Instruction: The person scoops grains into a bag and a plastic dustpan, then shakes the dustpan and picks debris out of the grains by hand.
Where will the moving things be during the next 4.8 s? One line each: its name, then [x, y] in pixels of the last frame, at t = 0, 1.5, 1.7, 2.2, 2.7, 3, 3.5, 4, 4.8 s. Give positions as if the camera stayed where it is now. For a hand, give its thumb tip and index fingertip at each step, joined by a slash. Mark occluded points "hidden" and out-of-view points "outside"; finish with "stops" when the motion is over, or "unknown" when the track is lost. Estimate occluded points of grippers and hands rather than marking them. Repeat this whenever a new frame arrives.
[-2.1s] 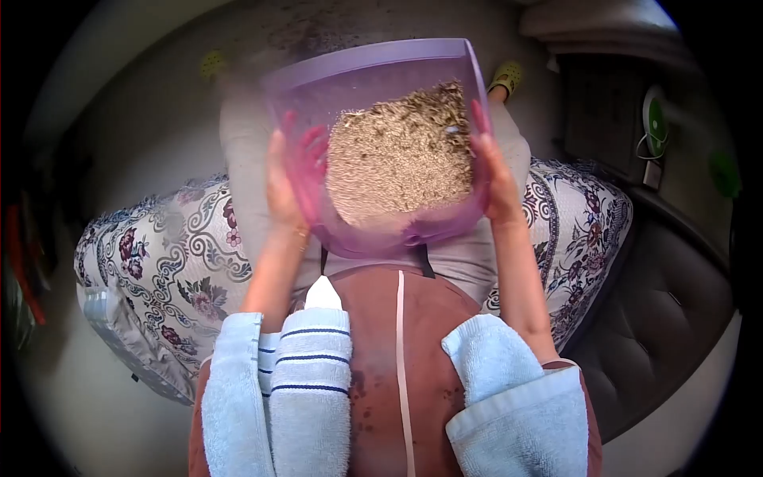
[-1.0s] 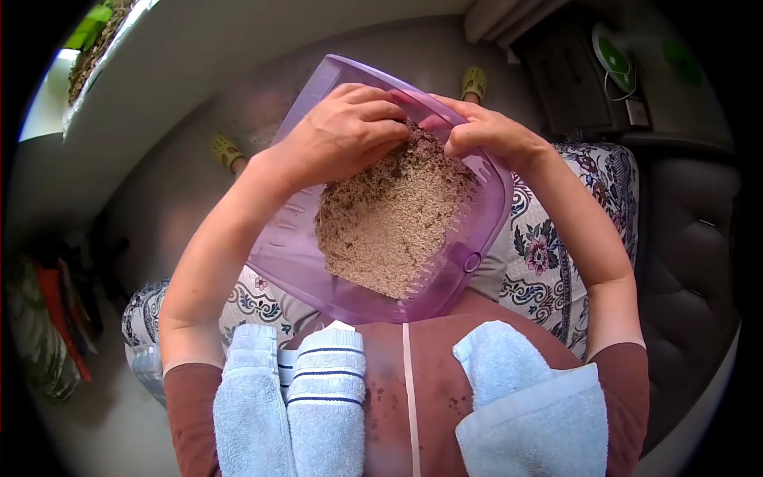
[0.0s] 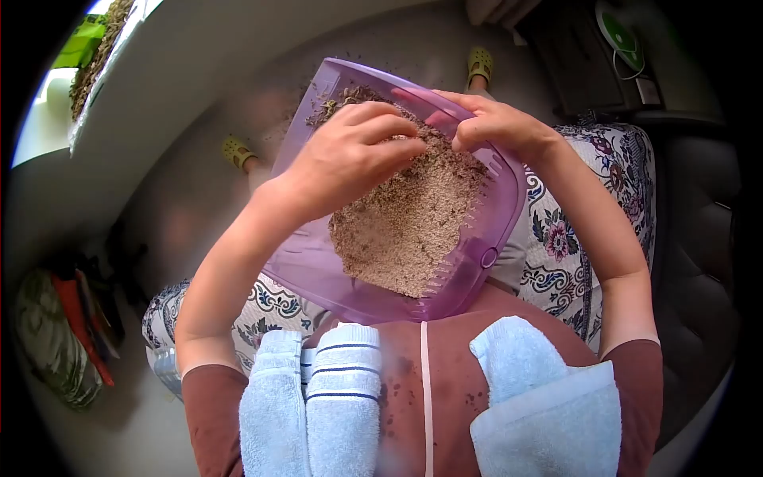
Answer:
left hand: [397, 161]/[413, 147] [309, 176]/[324, 130] [319, 172]/[340, 126] [319, 155]/[340, 142] [278, 84]/[284, 71] [351, 139]/[374, 111] [355, 137]/[372, 116] [333, 158]/[352, 137] [314, 144]/[318, 113]

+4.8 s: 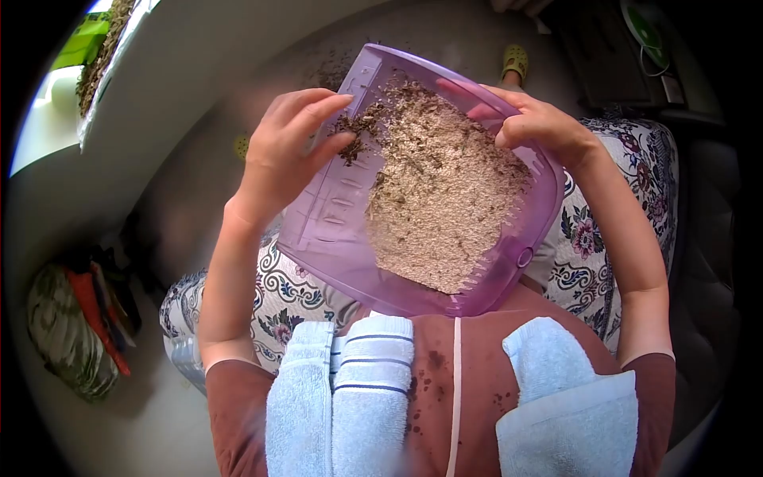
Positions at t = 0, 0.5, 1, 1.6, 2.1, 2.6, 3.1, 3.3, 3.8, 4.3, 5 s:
translucent purple plastic dustpan: [421, 185] [421, 186] [423, 179] [429, 184] [433, 188] [438, 186] [438, 182] [440, 184] [440, 197] [428, 135] [391, 142]
left hand: [345, 136]/[350, 102] [360, 124]/[369, 107] [369, 82]/[379, 71] [402, 104]/[405, 95] [411, 169]/[421, 158] [380, 199]/[393, 188] [370, 208]/[374, 198] [376, 210]/[382, 198] [362, 210]/[365, 199] [285, 165]/[321, 136] [290, 159]/[320, 135]
right hand: [497, 137]/[459, 96] [495, 136]/[458, 94] [502, 134]/[462, 90] [506, 140]/[460, 95] [505, 141]/[463, 97] [513, 143]/[468, 92] [518, 140]/[474, 91] [522, 142]/[479, 93] [522, 146]/[477, 92] [530, 124]/[498, 64] [466, 122]/[456, 88]

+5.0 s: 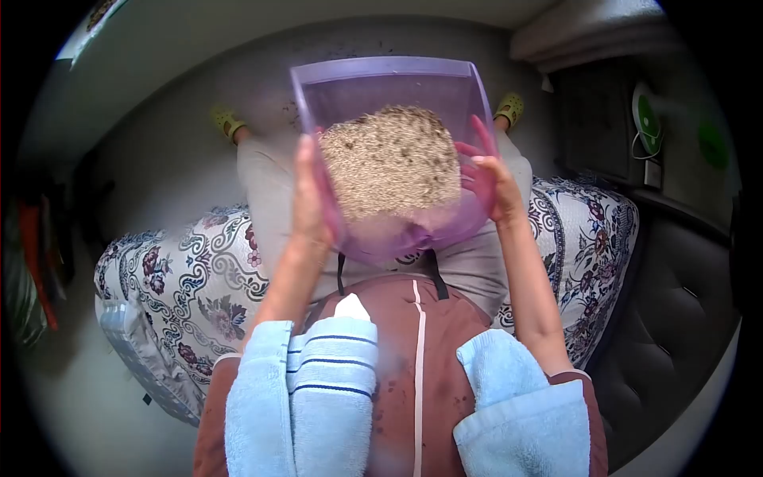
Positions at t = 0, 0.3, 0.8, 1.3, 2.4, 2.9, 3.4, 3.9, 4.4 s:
translucent purple plastic dustpan: [396, 157] [370, 167] [385, 164] [399, 168] [374, 166] [367, 160] [392, 159] [406, 162] [400, 168]
left hand: [295, 143]/[327, 127] [272, 145]/[306, 134] [287, 147]/[312, 137] [309, 148]/[329, 135] [278, 153]/[307, 140] [273, 154]/[301, 138] [298, 152]/[325, 138] [316, 156]/[336, 142] [317, 163]/[331, 149]
right hand: [472, 160]/[467, 125] [440, 181]/[451, 140] [454, 169]/[459, 134] [471, 169]/[467, 141] [455, 164]/[455, 140] [455, 160]/[448, 136] [476, 154]/[464, 136] [488, 152]/[470, 135] [485, 150]/[463, 135]

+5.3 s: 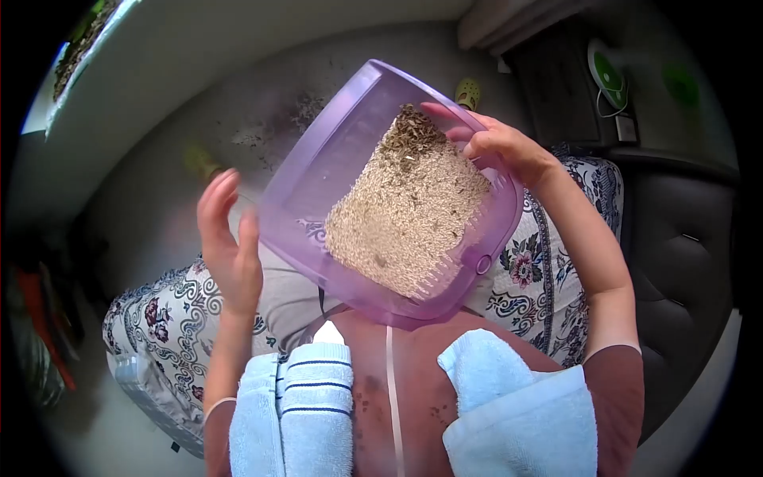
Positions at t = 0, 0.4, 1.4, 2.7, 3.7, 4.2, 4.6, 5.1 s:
translucent purple plastic dustpan: [393, 199] [385, 235] [385, 242] [377, 246] [380, 239] [381, 237] [383, 245] [387, 246]
left hand: [263, 211]/[247, 184] [395, 179]/[417, 167] [346, 194]/[355, 184] [309, 183]/[331, 153] [300, 156]/[309, 142] [332, 173]/[344, 150] [357, 185]/[377, 170] [362, 176]/[383, 163]
right hand: [467, 152]/[432, 116] [447, 174]/[407, 143] [443, 187]/[397, 146] [432, 189]/[386, 149] [447, 191]/[401, 148] [445, 186]/[403, 146] [441, 188]/[402, 150] [446, 192]/[404, 152]

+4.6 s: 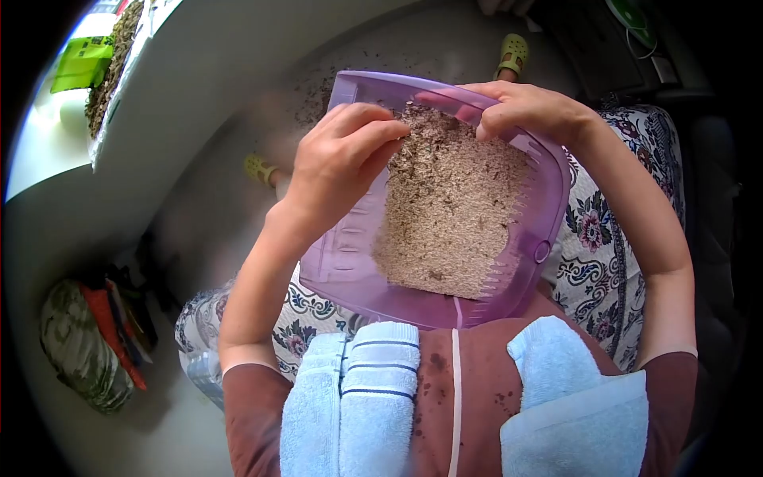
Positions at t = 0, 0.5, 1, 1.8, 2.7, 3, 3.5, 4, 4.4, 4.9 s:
left hand: [393, 144]/[408, 124] [399, 137]/[416, 121] [414, 155]/[421, 141] [386, 158]/[396, 139] [354, 175]/[365, 157] [373, 171]/[374, 142] [346, 187]/[341, 146] [351, 178]/[348, 151] [326, 157]/[327, 146] [355, 146]/[354, 136]

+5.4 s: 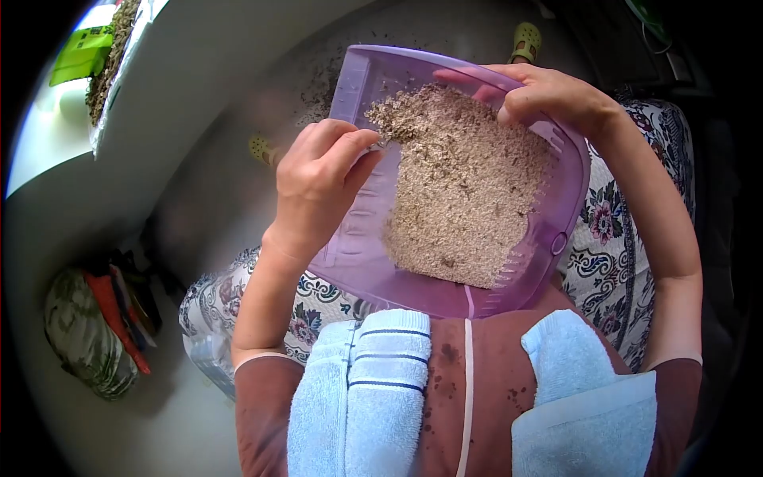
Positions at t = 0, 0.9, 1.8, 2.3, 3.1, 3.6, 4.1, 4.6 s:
translucent purple plastic dustpan: [446, 184] [442, 163] [440, 137] [442, 136] [396, 130] [404, 141] [393, 146] [392, 154]
left hand: [366, 149]/[369, 138] [295, 181]/[294, 163] [408, 194]/[401, 185] [369, 139]/[368, 127] [279, 139]/[313, 119] [302, 146]/[337, 134] [293, 149]/[327, 135] [294, 147]/[328, 136]
right hand: [509, 125]/[451, 86] [531, 102]/[483, 56] [525, 114]/[495, 66] [521, 117]/[496, 74] [479, 116]/[463, 72] [480, 122]/[468, 80] [468, 141]/[466, 96] [456, 141]/[462, 99]

